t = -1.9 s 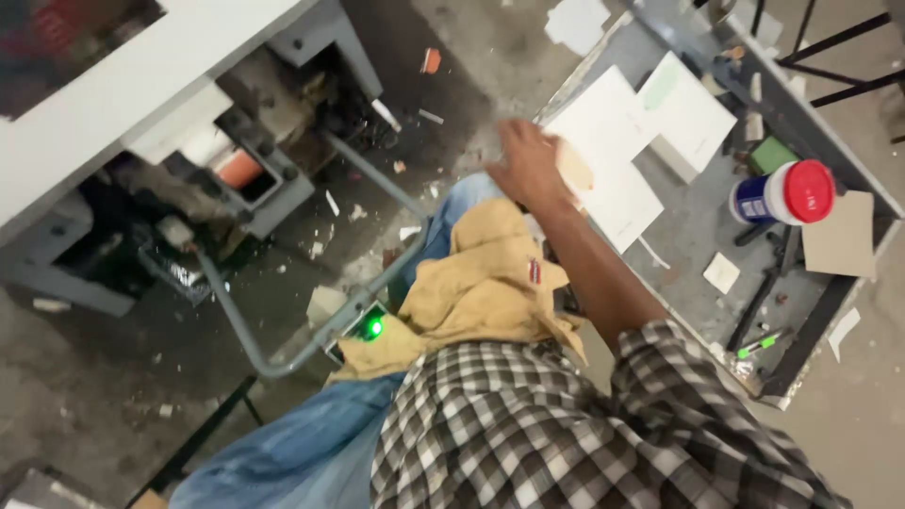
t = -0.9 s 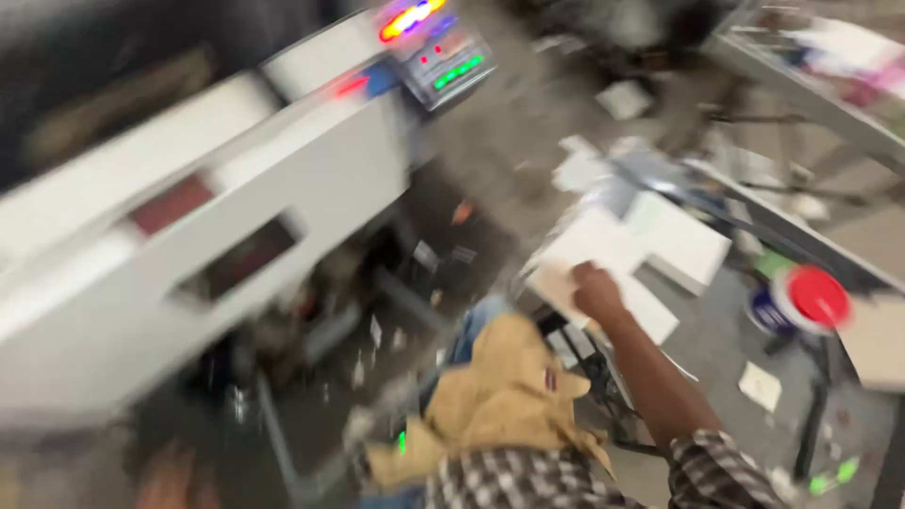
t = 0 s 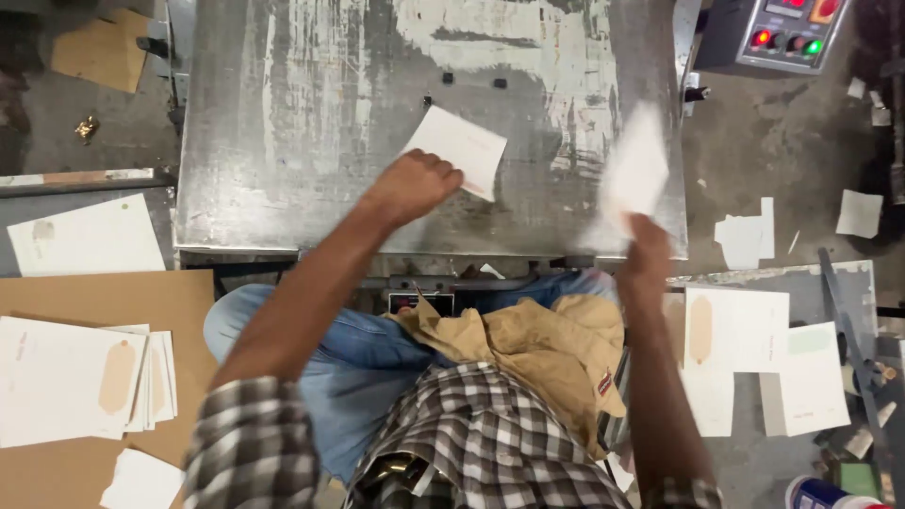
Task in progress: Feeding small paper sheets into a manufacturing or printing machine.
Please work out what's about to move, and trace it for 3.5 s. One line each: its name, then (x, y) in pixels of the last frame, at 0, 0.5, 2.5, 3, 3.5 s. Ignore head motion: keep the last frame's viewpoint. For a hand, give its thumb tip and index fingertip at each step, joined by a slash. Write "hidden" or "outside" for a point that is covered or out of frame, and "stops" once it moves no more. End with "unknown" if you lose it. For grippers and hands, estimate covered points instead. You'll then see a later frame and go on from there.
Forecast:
white sheet with tan patch: (455, 150) outside hidden (75, 391) (75, 391)
white sheet with tan patch: (635, 170) (468, 143) hidden (478, 79) (476, 135)
white sheet with tan patch: (737, 331) (737, 331) (748, 324) (744, 313) (724, 218)
left hand: (437, 185)/(442, 182) (32, 361)/(34, 346) (327, 178)/(337, 162) (487, 153)/(489, 125) (457, 172)/(462, 165)
right hand: (635, 248)/(628, 223) (494, 199)/(476, 182) (700, 333)/(714, 319) (709, 325)/(706, 312) (720, 270)/(713, 256)

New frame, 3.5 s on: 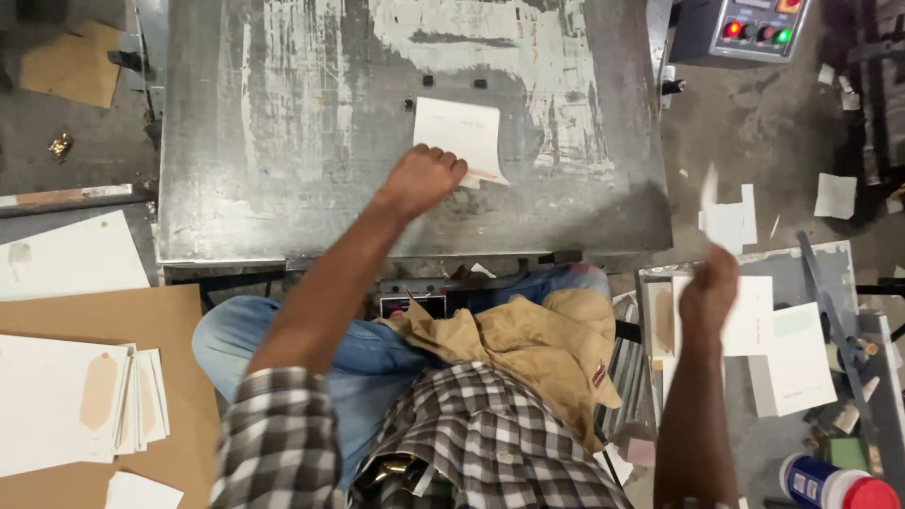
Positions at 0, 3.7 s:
white sheet with tan patch: (710, 209) (518, 138)
white sheet with tan patch: (738, 315) (750, 281)
left hand: (444, 176)/(448, 169) (439, 130)/(450, 122)
right hand: (709, 260)/(701, 248) (711, 282)/(719, 272)

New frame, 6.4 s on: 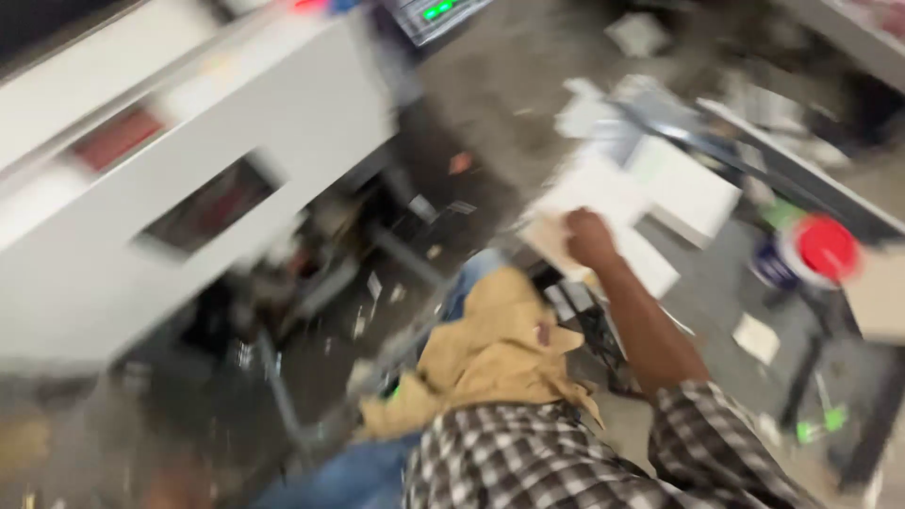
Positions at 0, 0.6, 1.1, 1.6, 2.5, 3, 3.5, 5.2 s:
white sheet with tan patch: hidden (260, 255) (189, 351) outside hidden hidden hidden hidden
white sheet with tan patch: (588, 201) (581, 208) (322, 254) (251, 278) hidden hidden hidden outside
white sheet with tan patch: hidden hidden (570, 218) (570, 218) (570, 218) (573, 202) (561, 204) (251, 271)
left hand: (211, 481)/(202, 467) (316, 294)/(284, 270) (182, 377)/(182, 364) outside unknown
right hand: (573, 241)/(569, 230) (584, 224)/(577, 212) (396, 262)/(370, 261) (325, 283)/(301, 287) (406, 239)/(407, 213) (552, 248)/(568, 214) (544, 252)/(551, 213) (328, 282)/(303, 281)

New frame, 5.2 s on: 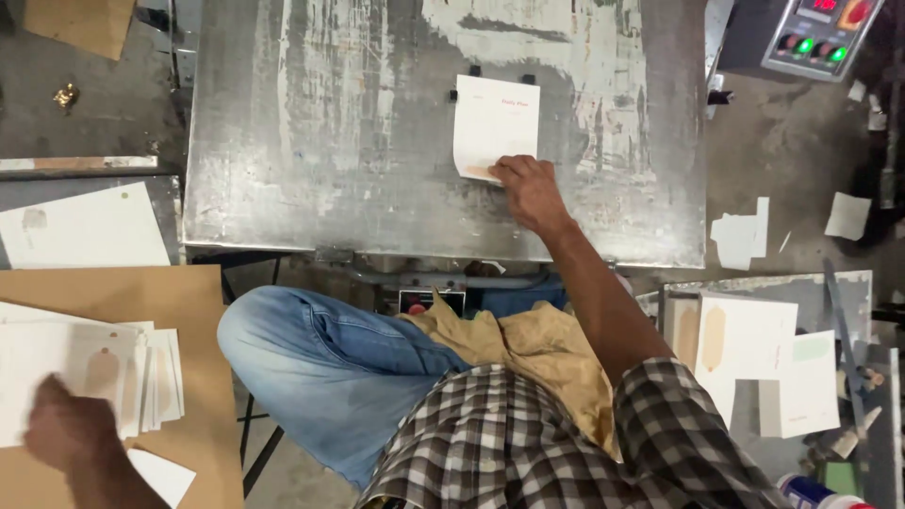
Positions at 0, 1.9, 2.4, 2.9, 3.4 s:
white sheet with tan patch: (496, 129) hidden (540, 81) (515, 136) outside
white sheet with tan patch: (747, 338) (756, 307) (768, 324) (740, 215) (506, 143)
right hand: (510, 189)/(493, 170) (681, 322)/(706, 304) (713, 332)/(713, 321) (716, 265)/(713, 248) (512, 198)/(497, 180)

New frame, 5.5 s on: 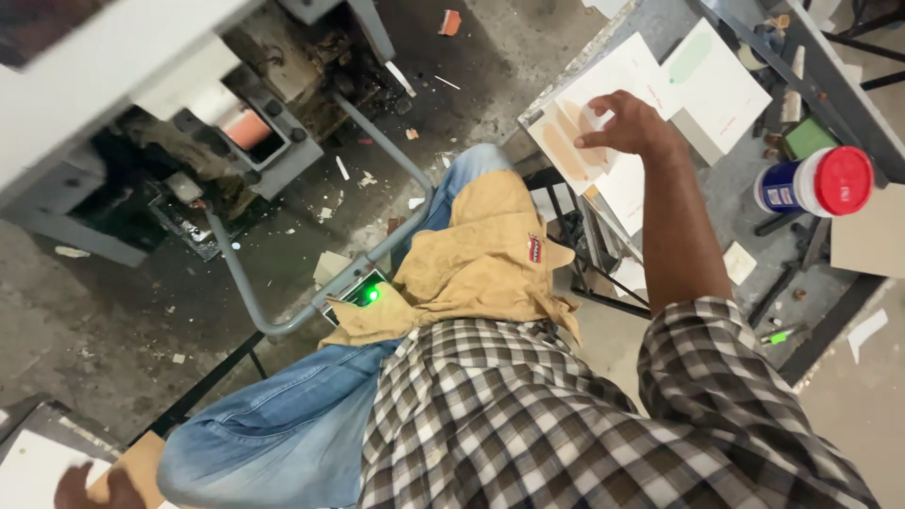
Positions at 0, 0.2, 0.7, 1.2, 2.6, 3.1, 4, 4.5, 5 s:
white sheet with tan patch: hidden hidden (197, 143) (43, 317) hidden hidden outside stops
white sheet with tan patch: (617, 91) (631, 89) (632, 88) (311, 141) hidden hidden hidden (233, 139) outside
white sheet with tan patch: hidden hidden hidden (631, 98) (631, 98) (628, 89) (638, 93) (649, 83) (279, 146)
left hand: (115, 456)/(95, 457) (143, 289)/(127, 268) (290, 189)/(270, 160) (77, 332)/(80, 299) unknown
right hand: (579, 142)/(593, 105) (607, 135)/(603, 112) (619, 117)/(611, 105) (388, 169)/(359, 161) (316, 112)/(308, 74) (579, 145)/(611, 106) (612, 129)/(605, 117) (620, 99)/(617, 87) (346, 182)/(312, 170)

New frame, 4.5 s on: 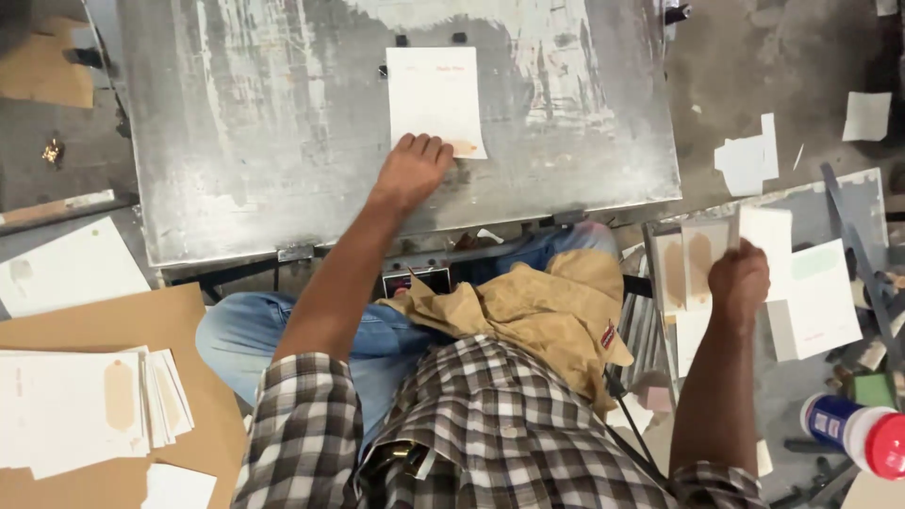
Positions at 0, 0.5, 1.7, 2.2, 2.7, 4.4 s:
white sheet with tan patch: (434, 100) (106, 148) hidden hidden hidden (93, 409)
white sheet with tan patch: (764, 247) (462, 125) hidden hidden hidden (18, 372)
white sheet with tan patch: (714, 262) (714, 262) (714, 262) (747, 235) (744, 239) (427, 97)
left hand: (432, 161)/(440, 144) (118, 210)/(128, 193) unknown
right hand: (732, 246)/(733, 236) (487, 182)/(468, 157) (530, 122)/(542, 93) (675, 259)/(718, 240) (678, 260)/(704, 242) (465, 155)/(442, 139)

